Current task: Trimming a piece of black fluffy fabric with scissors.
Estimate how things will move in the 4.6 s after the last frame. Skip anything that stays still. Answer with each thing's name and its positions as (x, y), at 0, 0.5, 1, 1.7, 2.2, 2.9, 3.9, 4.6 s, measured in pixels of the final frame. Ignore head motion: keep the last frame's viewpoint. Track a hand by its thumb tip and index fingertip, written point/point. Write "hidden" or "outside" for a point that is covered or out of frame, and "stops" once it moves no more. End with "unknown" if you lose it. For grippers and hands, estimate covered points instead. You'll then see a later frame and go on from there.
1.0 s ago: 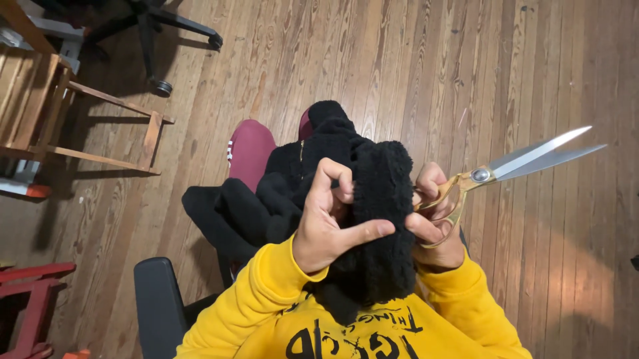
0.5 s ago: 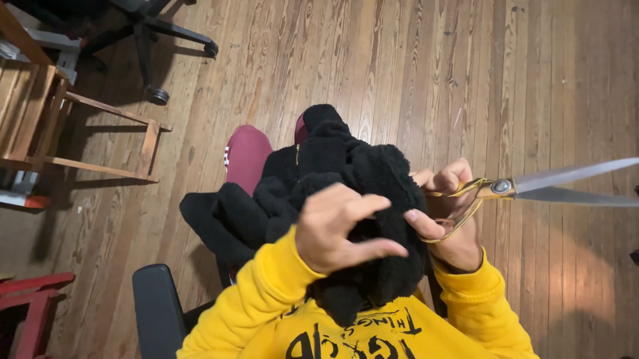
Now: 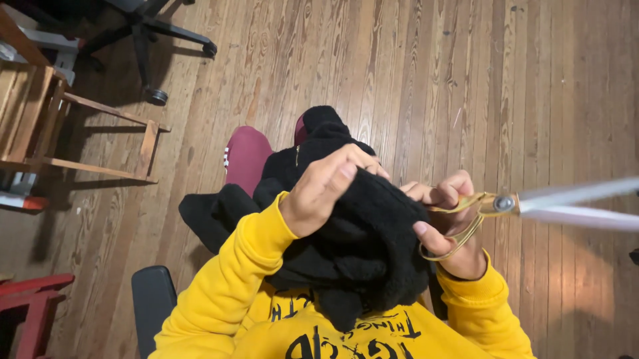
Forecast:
black fluffy garment: (334, 219) (329, 218) (331, 217) (333, 212) (349, 212) (360, 213) (367, 214) (368, 215)
gold-handled scissors: (511, 204) (535, 250) (542, 273) (439, 235) (436, 227) (436, 225) (445, 228) (438, 222)
left hand: (353, 167)/(370, 174) (393, 218)/(371, 174) (394, 233)/(373, 185) (397, 223)/(353, 182) (397, 221)/(361, 176) (405, 217)/(379, 171) (404, 221)/(381, 178) (410, 220)/(386, 173)
right hand: (414, 229)/(442, 200) (417, 220)/(481, 201) (416, 231)/(475, 219) (407, 254)/(458, 221) (410, 250)/(459, 216) (417, 264)/(448, 217) (420, 264)/(459, 217) (417, 251)/(460, 220)

